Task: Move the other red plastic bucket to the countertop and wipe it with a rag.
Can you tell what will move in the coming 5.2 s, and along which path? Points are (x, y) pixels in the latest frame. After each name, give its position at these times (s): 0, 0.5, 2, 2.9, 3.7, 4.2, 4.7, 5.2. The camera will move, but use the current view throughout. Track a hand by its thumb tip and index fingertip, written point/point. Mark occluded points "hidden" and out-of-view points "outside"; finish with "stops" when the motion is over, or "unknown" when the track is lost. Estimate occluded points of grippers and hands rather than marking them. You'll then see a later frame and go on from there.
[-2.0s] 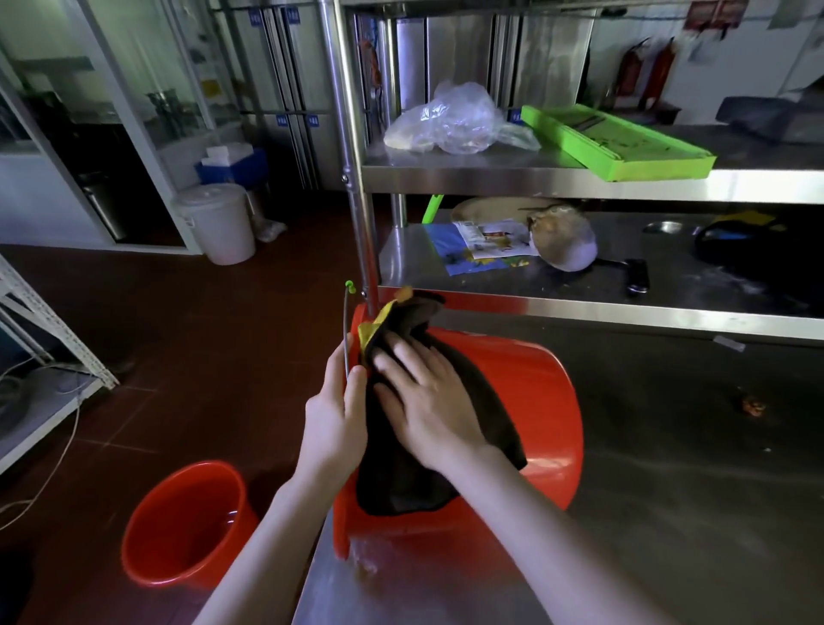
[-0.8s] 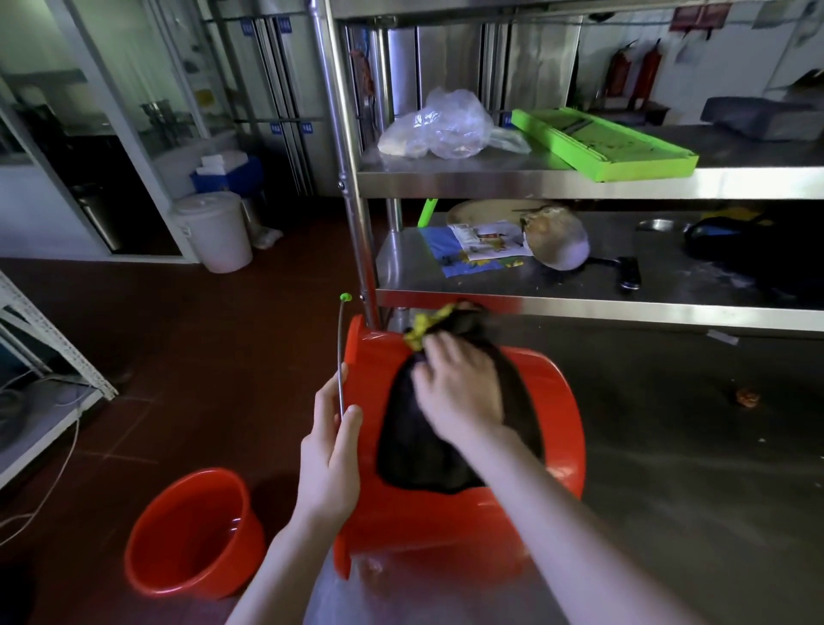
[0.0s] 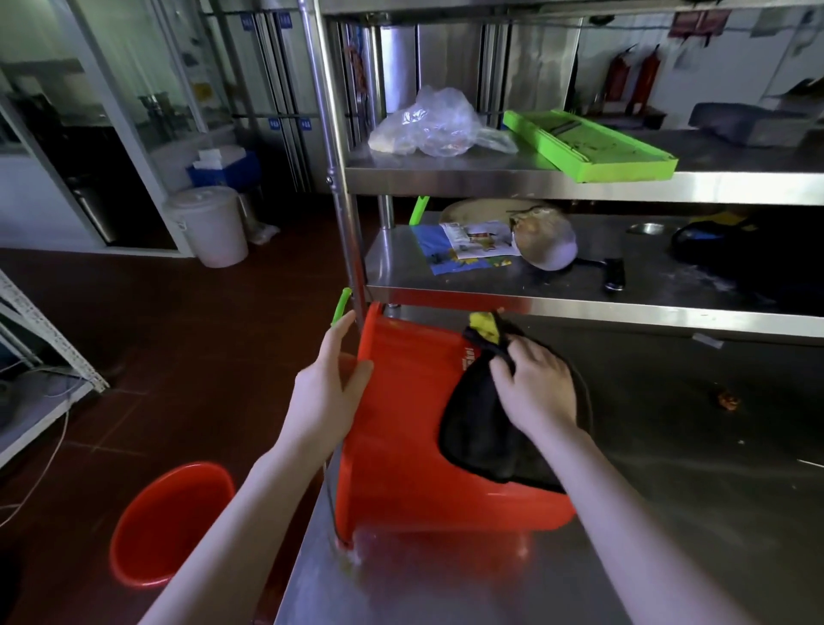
red plastic bucket: (448, 432) (457, 430) (450, 445) (429, 427) (423, 433) (445, 422) (441, 422) (437, 422)
black and yellow rag: (512, 410) (440, 414) (431, 433) (501, 408) (407, 411) (469, 409) (466, 401) (415, 405)
left hand: (368, 360)/(351, 306) (362, 375)/(338, 319) (366, 339)/(342, 298) (336, 442)/(314, 372) (328, 444)/(302, 378) (378, 353)/(361, 309) (363, 365)/(351, 318) (353, 380)/(346, 328)
right hand: (500, 358)/(506, 350) (418, 385)/(424, 352) (398, 421)/(399, 372) (496, 350)/(500, 350) (366, 378)/(375, 357) (458, 374)/(469, 351) (443, 360)/(442, 345) (377, 370)/(379, 342)

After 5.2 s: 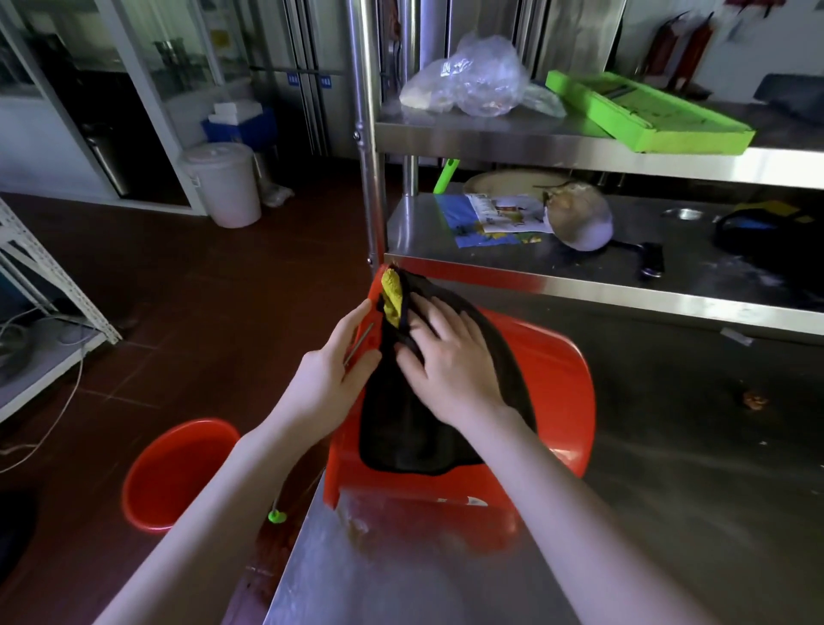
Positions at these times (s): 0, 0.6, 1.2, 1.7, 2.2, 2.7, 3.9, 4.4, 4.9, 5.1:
red plastic bucket: (461, 402) (434, 427) (432, 435) (436, 430) (452, 424) (455, 427) (446, 452) (449, 420) (444, 415) (443, 422)
black and yellow rag: (438, 383) (424, 413) (436, 400) (509, 408) (415, 419) (449, 402) (510, 427) (421, 409) (421, 389) (415, 403)
left hand: (375, 352)/(371, 296) (358, 329)/(347, 304) (326, 338)/(324, 306) (323, 386)/(319, 341) (370, 294)/(371, 279) (350, 352)/(357, 312) (345, 324)/(355, 317) (329, 380)/(334, 356) (318, 416)/(322, 380) (327, 383)/(324, 337)
right hand: (401, 343)/(403, 314) (373, 391)/(378, 349) (405, 348)/(415, 341) (504, 344)/(511, 349) (367, 405)/(375, 354) (418, 358)/(426, 344) (500, 369)/(499, 369) (379, 373)/(382, 341) (385, 349)/(391, 336) (368, 374)/(374, 337)

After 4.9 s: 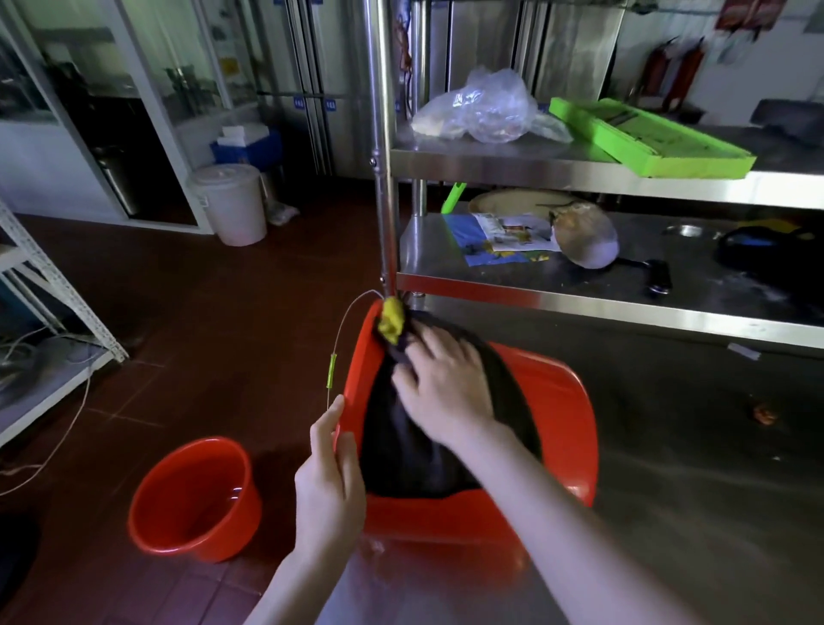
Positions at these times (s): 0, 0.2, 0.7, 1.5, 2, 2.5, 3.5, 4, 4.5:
red plastic bucket: (466, 432) (466, 439) (467, 454) (483, 425) (480, 447) (485, 453) (471, 452) (452, 440) (412, 435)
black and yellow rag: (440, 406) (436, 420) (537, 430) (525, 393) (478, 429) (508, 418) (482, 436) (433, 411) (504, 431)
left hand: (343, 433)/(347, 398) (353, 401)/(350, 356) (381, 339)/(381, 314) (396, 413)/(390, 373) (421, 322)/(384, 293) (393, 364)/(390, 323) (376, 336)/(378, 321) (346, 360)/(349, 337) (327, 337)/(334, 321)
right hand: (405, 367)/(410, 353) (390, 392)/(394, 355) (533, 365)/(534, 375) (496, 339)/(496, 336) (436, 394)/(442, 361) (475, 360)/(475, 361) (451, 424)/(451, 383) (378, 393)/(380, 359) (469, 380)/(480, 370)

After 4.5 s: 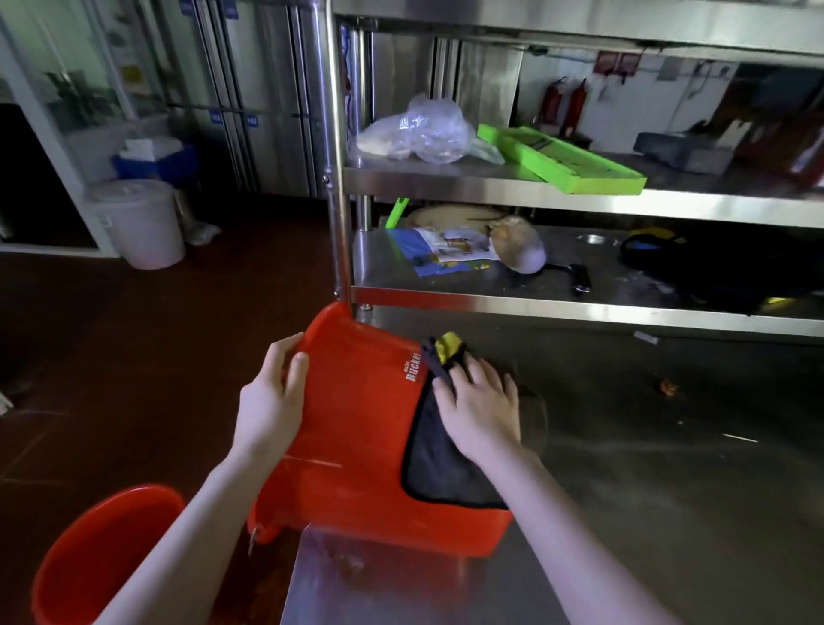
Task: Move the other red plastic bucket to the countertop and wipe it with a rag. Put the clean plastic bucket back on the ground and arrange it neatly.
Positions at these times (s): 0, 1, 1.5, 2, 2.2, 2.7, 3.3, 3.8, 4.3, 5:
red plastic bucket: (393, 438) (313, 393) (170, 401) (112, 446) (108, 444) (181, 464) (240, 454) (271, 477) (287, 470) (288, 472)
black and yellow rag: (466, 428) (481, 491) (449, 520) (449, 520) (449, 520) (449, 520) (449, 520) hidden hidden hidden
left hand: (300, 351)/(304, 335) (257, 358)/(228, 284) (172, 448)/(196, 355) (75, 532)/(125, 471) (51, 533)/(97, 492) (58, 529)/(46, 519) (176, 514)/(169, 500) (229, 523)/(215, 513) (247, 514)/(232, 500) (133, 601)/(130, 576)
right hand: (438, 380)/(445, 371) (486, 464)/(476, 448) (330, 433)/(323, 410) (175, 426)/(230, 408) (169, 451)/(208, 439) (218, 502)/(248, 480) (276, 473)/(304, 449) (303, 496)/(322, 478) (315, 495)/(336, 481) (188, 568)/(189, 556)

